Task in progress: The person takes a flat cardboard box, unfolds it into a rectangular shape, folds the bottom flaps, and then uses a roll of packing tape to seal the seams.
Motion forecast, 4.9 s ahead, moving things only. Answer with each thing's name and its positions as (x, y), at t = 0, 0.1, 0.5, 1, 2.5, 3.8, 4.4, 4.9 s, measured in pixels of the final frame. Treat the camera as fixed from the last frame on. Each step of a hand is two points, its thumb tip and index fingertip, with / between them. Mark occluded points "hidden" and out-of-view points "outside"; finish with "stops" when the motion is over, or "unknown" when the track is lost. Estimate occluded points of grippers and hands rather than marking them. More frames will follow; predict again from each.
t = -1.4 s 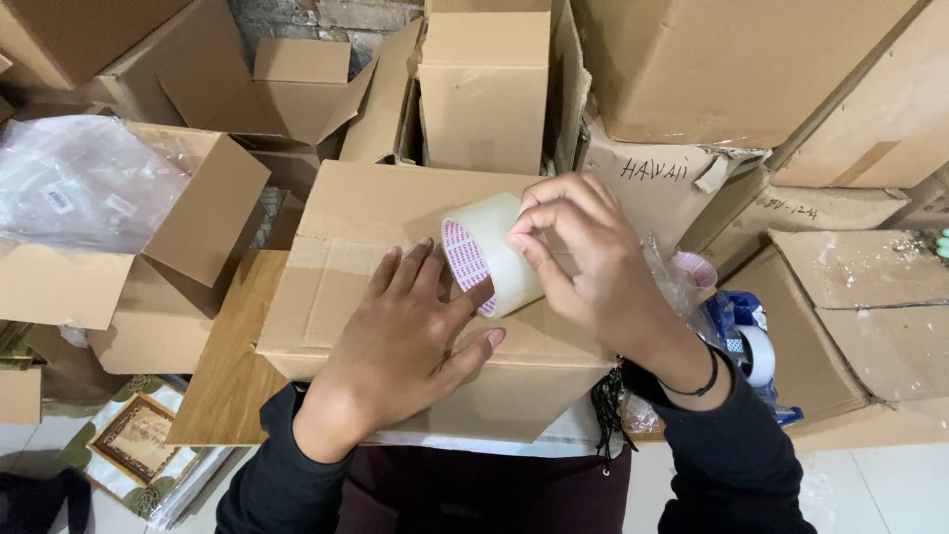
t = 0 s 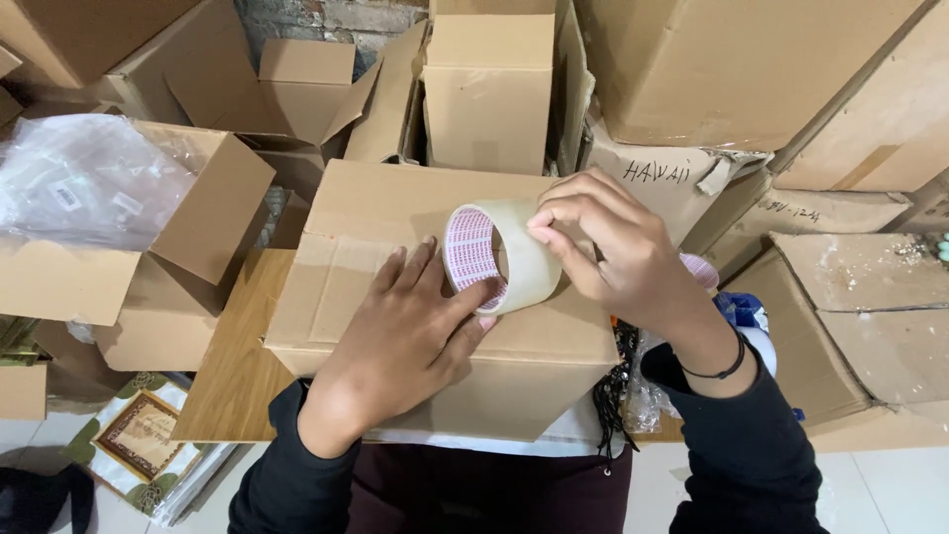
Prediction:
left hand: (484, 327)/(494, 287) (484, 327)/(491, 291) (489, 335)/(487, 288) (494, 316)/(485, 280) (493, 305)/(483, 263) (496, 304)/(485, 265) (495, 301)/(485, 262) (499, 301)/(494, 266)
right hand: (537, 234)/(537, 226) (537, 232)/(543, 227) (527, 245)/(522, 232) (539, 235)/(538, 227) (548, 250)/(545, 247) (545, 240)/(551, 253) (543, 236)/(555, 235) (550, 254)/(559, 269)

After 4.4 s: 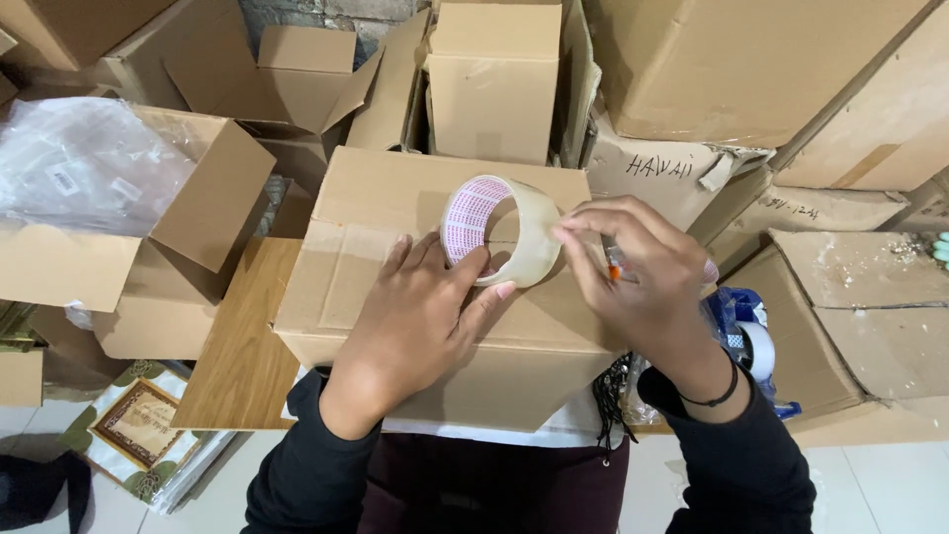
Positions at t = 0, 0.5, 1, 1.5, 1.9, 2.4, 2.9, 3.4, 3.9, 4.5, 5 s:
clear packing tape roll: (501, 231) (504, 233) (511, 236) (508, 231) (520, 231) (524, 199) (536, 197) (542, 188) (544, 186) (541, 195) (530, 193)
left hand: (508, 291)/(496, 252) (511, 291)/(504, 256) (514, 296)/(505, 261) (515, 296)/(504, 258) (502, 268)/(482, 213) (494, 279)/(475, 181) (504, 274)/(472, 195) (502, 305)/(468, 246) (509, 302)/(479, 245) (516, 248)/(493, 177) (504, 230)/(495, 177)
right hand: (557, 226)/(570, 225) (561, 245)/(571, 260) (577, 261)/(573, 280) (575, 242)/(587, 267) (537, 273)/(584, 217) (571, 191)/(592, 185) (586, 177)/(593, 184) (598, 176)/(605, 180) (596, 173)/(604, 179) (599, 189)/(602, 190) (591, 191)/(585, 190)

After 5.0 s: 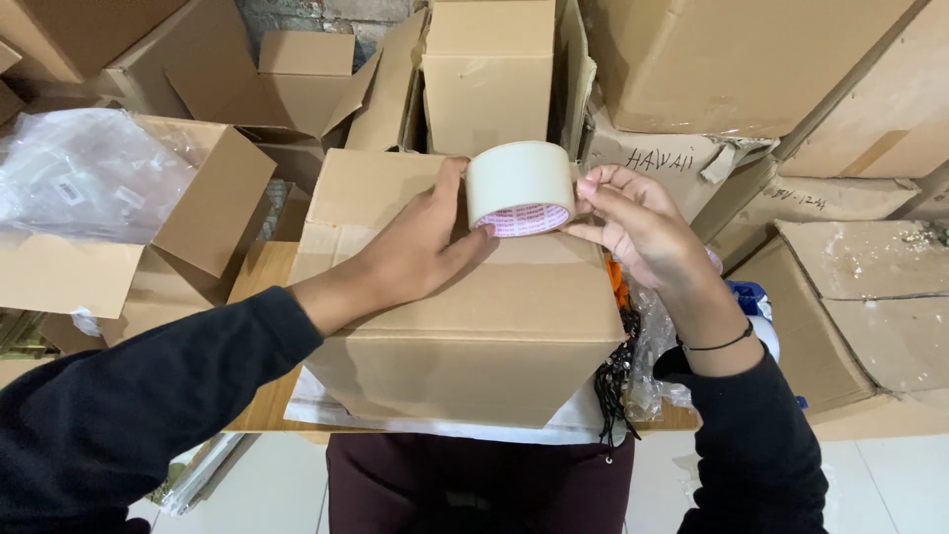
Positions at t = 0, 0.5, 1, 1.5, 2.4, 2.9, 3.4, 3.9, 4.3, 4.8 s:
clear packing tape roll: (520, 188) (514, 197) (506, 203) (525, 199) (532, 205) (540, 201) (533, 207) (529, 207) (522, 207) (514, 207)
brown cardboard box with folded flaps: (452, 286) (452, 284) (452, 284) (455, 290) (452, 281) (459, 276) (464, 275) (473, 259) (477, 255) (484, 253)
left hand: (493, 226)/(484, 174) (483, 232)/(481, 181) (474, 233)/(474, 176) (492, 218)/(492, 163) (500, 225)/(520, 162) (523, 240)/(525, 147) (519, 232)/(537, 142) (516, 234)/(538, 152) (504, 232)/(528, 154) (498, 231)/(525, 151)
right hand: (583, 186)/(578, 184) (577, 211)/(581, 204) (623, 201)/(621, 196) (621, 218)/(625, 218) (688, 199)/(705, 202) (658, 230)/(663, 237) (633, 246)/(640, 248) (616, 256)/(624, 260) (615, 253)/(626, 260) (602, 263)/(612, 268)

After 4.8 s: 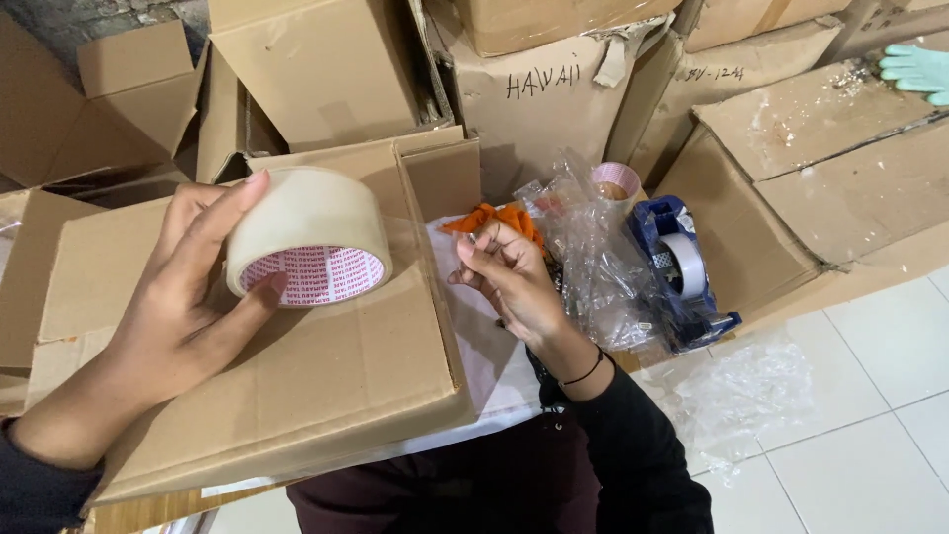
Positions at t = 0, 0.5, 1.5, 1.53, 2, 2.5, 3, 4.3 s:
clear packing tape roll: (308, 236) (308, 237) (308, 234) (309, 233) (312, 228) (314, 227) (310, 230) (329, 225)
brown cardboard box with folded flaps: (255, 326) (262, 322) (257, 319) (256, 319) (250, 320) (244, 325) (234, 339) (262, 329)
left hand: (281, 283)/(258, 178) (278, 281)/(259, 178) (278, 279)/(261, 177) (279, 280)/(261, 177) (281, 271)/(268, 170) (286, 270)/(273, 167) (286, 274)/(272, 166) (35, 345)/(43, 324)
right hand: (466, 252)/(481, 254) (459, 258)/(472, 258) (439, 275)/(458, 239) (439, 279)/(459, 236) (457, 338)/(423, 217) (466, 354)/(429, 244) (453, 336)/(433, 205) (351, 246)/(352, 188)

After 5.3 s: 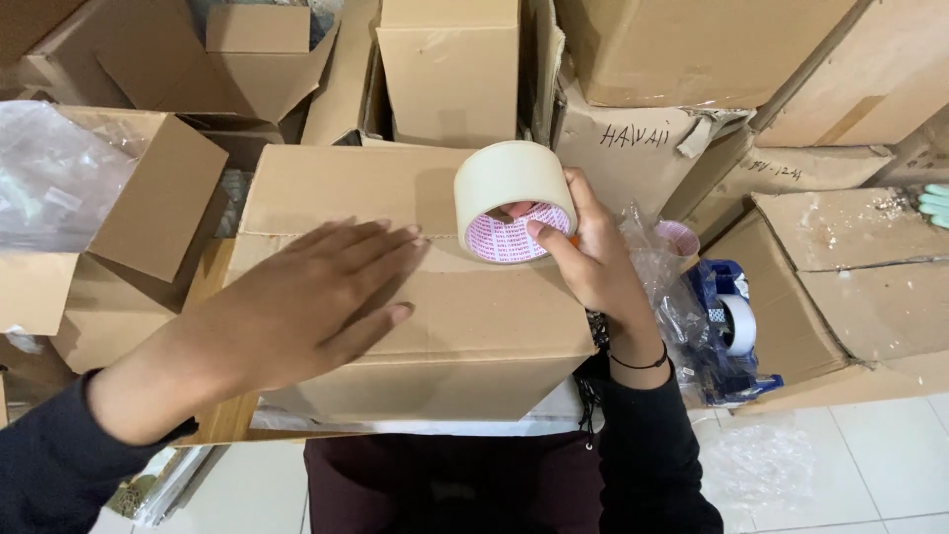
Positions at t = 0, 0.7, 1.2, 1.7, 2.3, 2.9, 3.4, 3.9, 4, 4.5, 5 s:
clear packing tape roll: (515, 202) (512, 200) (512, 199) (518, 199) (521, 197) (480, 194) (476, 199) (440, 208) (439, 210) (442, 221) (432, 215)
left hand: (404, 315)/(423, 245) (449, 323)/(458, 240) (449, 326)/(459, 230) (496, 282)/(470, 149) (491, 248)/(487, 182) (445, 223)/(452, 161) (428, 219)/(438, 153) (417, 228)/(432, 147) (421, 228)/(437, 143) (420, 245)/(449, 153) (401, 252)/(403, 194)
right hand: (532, 225)/(529, 196) (532, 224)/(537, 171) (549, 275)/(581, 185) (559, 277)/(572, 196) (560, 276)/(569, 200) (557, 278)/(561, 209) (557, 286)/(560, 214) (557, 294)/(556, 226) (556, 295)/(556, 227) (555, 288)/(556, 217) (553, 293)/(545, 228)

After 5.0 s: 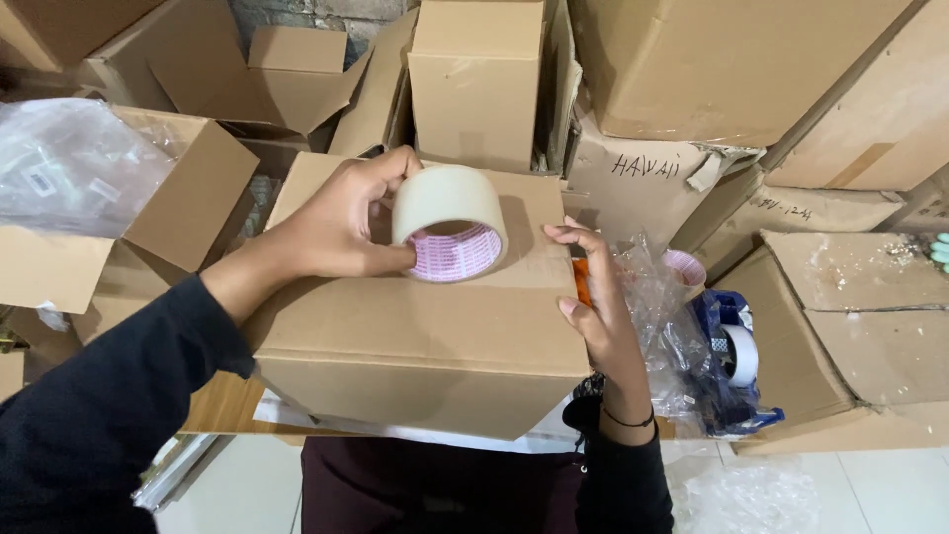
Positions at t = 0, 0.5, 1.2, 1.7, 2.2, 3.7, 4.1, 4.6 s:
clear packing tape roll: (449, 223) (400, 223) (397, 224) (342, 215) (326, 214) (291, 214) (288, 208) (282, 199)
left hand: (419, 255)/(425, 201) (379, 233)/(402, 188) (382, 251)/(379, 214) (323, 223)/(334, 175) (304, 238)/(310, 207) (271, 237)/(245, 192) (274, 231)/(238, 174) (289, 243)/(256, 186)
right hand: (558, 303)/(554, 243) (560, 303)/(557, 247) (559, 306)/(564, 248) (562, 308)/(567, 246) (561, 311)/(566, 247) (568, 307)/(576, 253) stops

